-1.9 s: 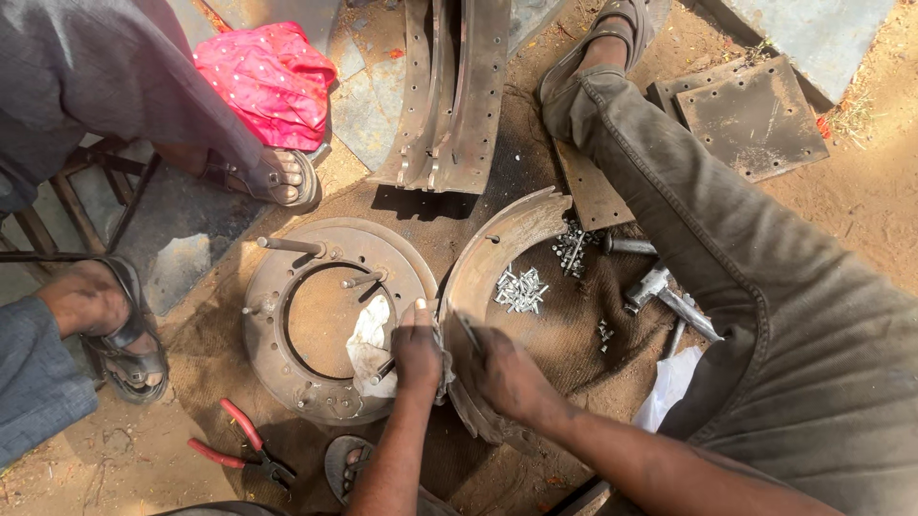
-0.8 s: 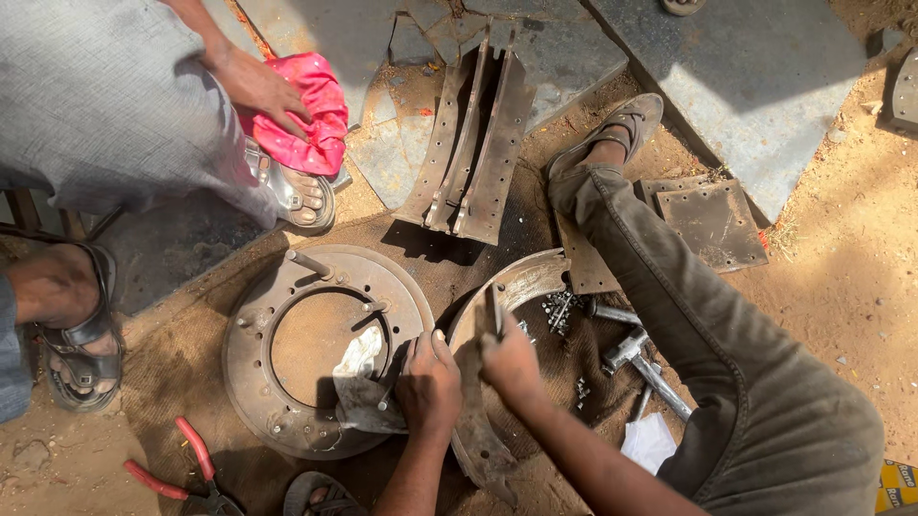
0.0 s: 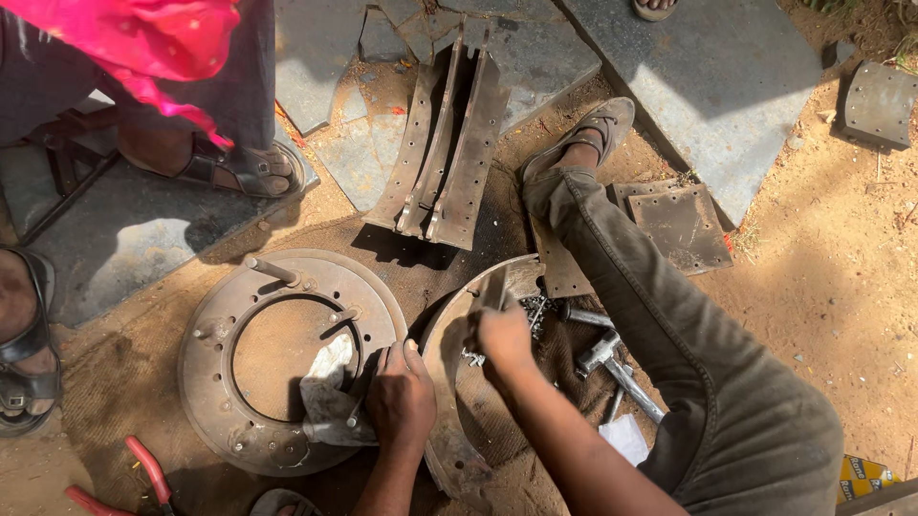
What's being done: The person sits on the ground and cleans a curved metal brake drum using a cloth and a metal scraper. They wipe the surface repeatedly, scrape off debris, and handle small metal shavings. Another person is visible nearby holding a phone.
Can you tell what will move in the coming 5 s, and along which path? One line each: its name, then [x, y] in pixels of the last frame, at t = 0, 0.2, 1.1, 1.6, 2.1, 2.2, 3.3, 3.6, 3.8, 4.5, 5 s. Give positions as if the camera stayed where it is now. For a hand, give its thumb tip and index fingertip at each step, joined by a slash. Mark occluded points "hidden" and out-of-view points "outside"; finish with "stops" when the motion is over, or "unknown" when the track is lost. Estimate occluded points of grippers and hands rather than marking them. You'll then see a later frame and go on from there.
curved metal brake shoe: [445, 341] [448, 341] [451, 341] [457, 336] [451, 343] [453, 345] [447, 376] [439, 370] [433, 368] [427, 377] [429, 386]
flat metal scraper: [495, 291] [489, 296] [519, 281] [487, 298] [525, 320] [517, 329] [586, 246] [526, 262] [542, 249] [501, 264] [441, 325]
left hand: [409, 343]/[404, 345] [410, 340]/[406, 341] [411, 345]/[405, 346] [415, 344]/[404, 342] [414, 332]/[402, 344] [421, 337]/[406, 345] [438, 412]/[417, 422] [439, 407]/[424, 418] [441, 411]/[426, 424] [445, 411]/[428, 419] [447, 406]/[428, 415]
right hand: [481, 317]/[488, 295] [480, 313]/[488, 286] [494, 304]/[499, 285] [482, 302]/[490, 282] [532, 328]/[527, 289] [529, 331]/[524, 299] [558, 240]/[552, 247] [525, 264]/[528, 267] [520, 265]/[524, 266] [490, 294]/[494, 301] [451, 330]/[474, 319]

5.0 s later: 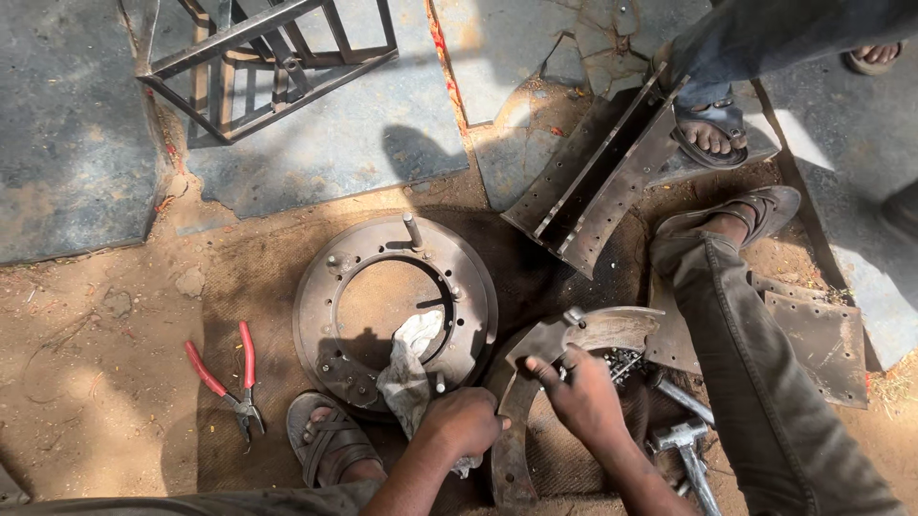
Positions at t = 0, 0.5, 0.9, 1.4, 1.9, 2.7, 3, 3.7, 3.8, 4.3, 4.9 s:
curved metal brake shoe: [516, 390] [515, 397] [526, 380] [526, 380] [526, 380] [526, 380] [526, 380] [526, 380] [526, 380] [554, 350] [543, 356]
flat metal scraper: [545, 341] [571, 331] [552, 353] [515, 409] [511, 411] [501, 422] [583, 404] [584, 450] stops
dirty white cloth: [410, 373] [408, 378] [396, 356] [385, 355] [402, 351] [409, 341] [425, 335] [622, 354] [658, 349] [691, 311] [564, 342]
left hand: [512, 421]/[488, 421] [490, 435]/[477, 431] [456, 373]/[453, 370] [446, 365]/[450, 365] [449, 358]/[453, 350] [447, 360]/[452, 350] [447, 356]/[455, 351] [555, 342]/[561, 314] [579, 364]/[572, 310] [518, 380]/[507, 366] [514, 379]/[504, 371]
right hand: [542, 352]/[563, 353] [546, 360]/[554, 359] [528, 390]/[524, 388] [524, 406]/[506, 415] [502, 433]/[494, 422] [511, 440]/[503, 431] [590, 417]/[591, 417] [564, 372]/[545, 366] [637, 347]/[613, 334] [610, 328]/[643, 322] [535, 374]/[552, 352]

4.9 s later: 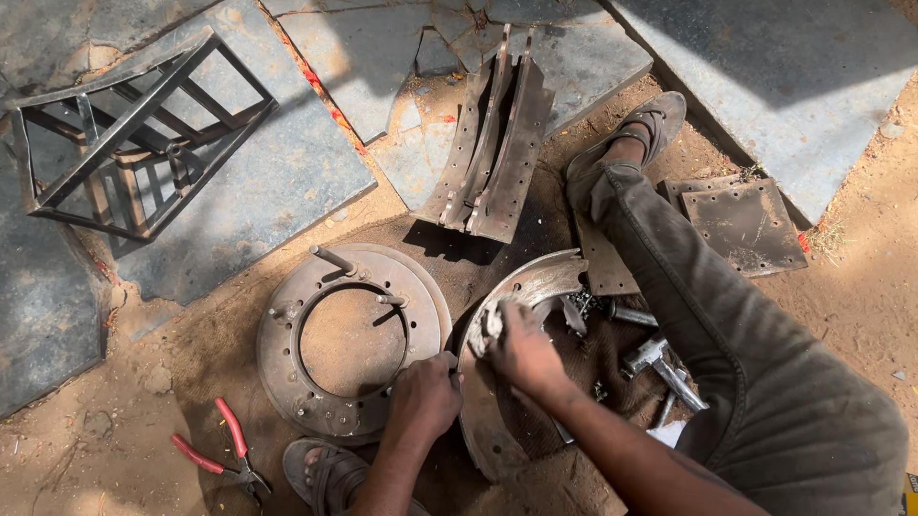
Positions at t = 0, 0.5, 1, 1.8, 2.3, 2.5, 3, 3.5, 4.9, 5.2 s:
curved metal brake shoe: [478, 344] [474, 325] [471, 335] [465, 339] [468, 332] [476, 329] [471, 338] [487, 335] [490, 326] [484, 328]
dirty white cloth: [495, 324] [451, 413] [447, 345] [478, 266] [479, 288] [489, 351] [558, 402] [559, 365] stops
left hand: [461, 375]/[452, 369] [446, 374]/[449, 366] [447, 369]/[448, 364] [445, 371]/[444, 366] [454, 377]/[447, 363] [448, 374]/[445, 369] [448, 374]/[443, 368] [475, 358]/[455, 374] [487, 376]/[467, 348] [483, 379]/[466, 367]
right hand: [487, 361]/[497, 335] [506, 399]/[502, 376] [519, 312]/[509, 288] [524, 320]/[505, 309] [485, 371]/[479, 343] [495, 474]/[487, 456] [529, 361]/[537, 355] [517, 300]/[489, 303] [511, 371]/[494, 343] [513, 342]/[526, 349]

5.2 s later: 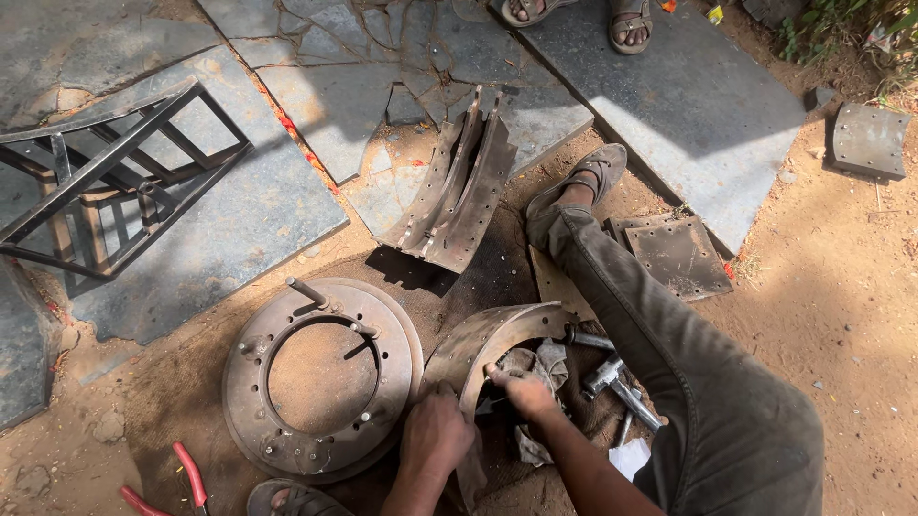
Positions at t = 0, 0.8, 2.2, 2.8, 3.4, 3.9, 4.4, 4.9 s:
flat metal scraper: [491, 406] [491, 406] [498, 381] [585, 227] [564, 223] [568, 243] [568, 233] [543, 251]
left hand: [463, 409]/[446, 397] [454, 419]/[444, 410] [451, 370]/[431, 361] [456, 365]/[443, 365] stops
right hand: [491, 371]/[505, 378] [544, 376]/[545, 359] [520, 387]/[536, 389] [599, 282]/[611, 277] [581, 295]/[594, 296] [586, 305]/[604, 305] [586, 297]/[601, 298] [560, 309]/[575, 306]

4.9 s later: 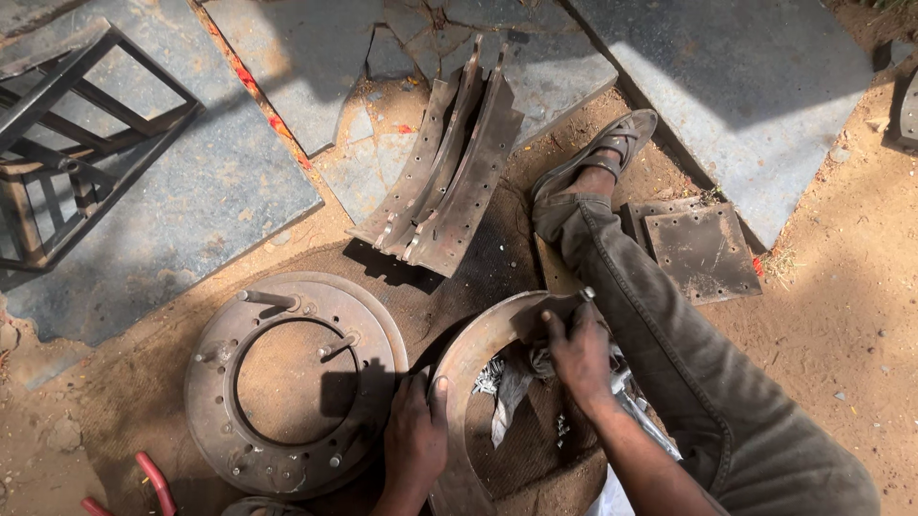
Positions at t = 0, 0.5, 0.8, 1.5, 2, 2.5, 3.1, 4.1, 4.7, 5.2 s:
flat metal scraper: [552, 315] [545, 325] [550, 329] [558, 313] [530, 324] [530, 321] [533, 325] [558, 317] [572, 298] [550, 310]
right hand: [554, 313]/[570, 308] [553, 322]/[574, 317] [558, 324]/[576, 321] [560, 312]/[570, 309] [530, 323]/[545, 322] [533, 314]/[540, 312] [539, 323]/[548, 321] [557, 313]/[568, 309] [566, 296]/[578, 293] [558, 307]/[564, 307]

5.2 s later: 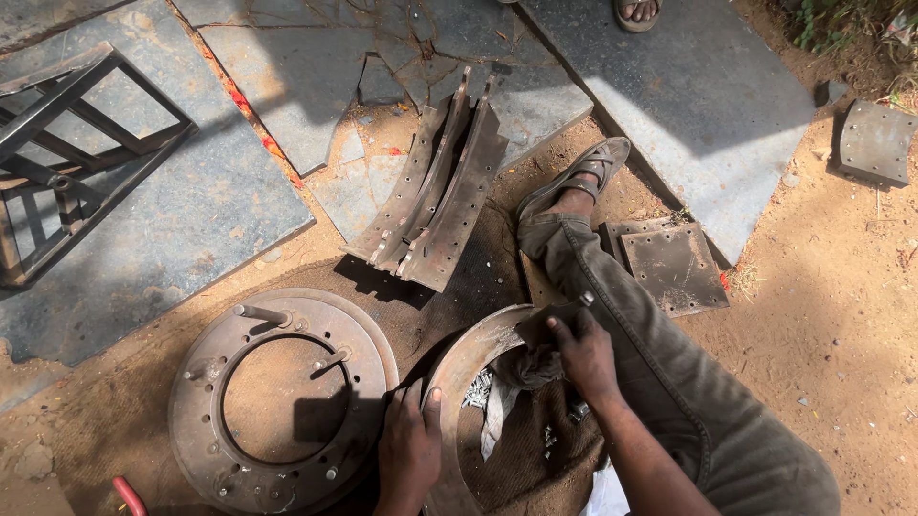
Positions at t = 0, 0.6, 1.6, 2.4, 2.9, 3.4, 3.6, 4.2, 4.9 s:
curved metal brake shoe: [450, 380] [449, 379] [449, 387] [443, 401] [450, 393] stops
flat metal scraper: [548, 321] [503, 336] [510, 336] [499, 395] [465, 480] outside outside outside [469, 488]
right hand: [556, 318]/[562, 318] [514, 332]/[537, 321] [501, 358]/[518, 336] [492, 388]/[502, 357] [483, 486]/[485, 454] outside outside outside [474, 492]/[489, 490]

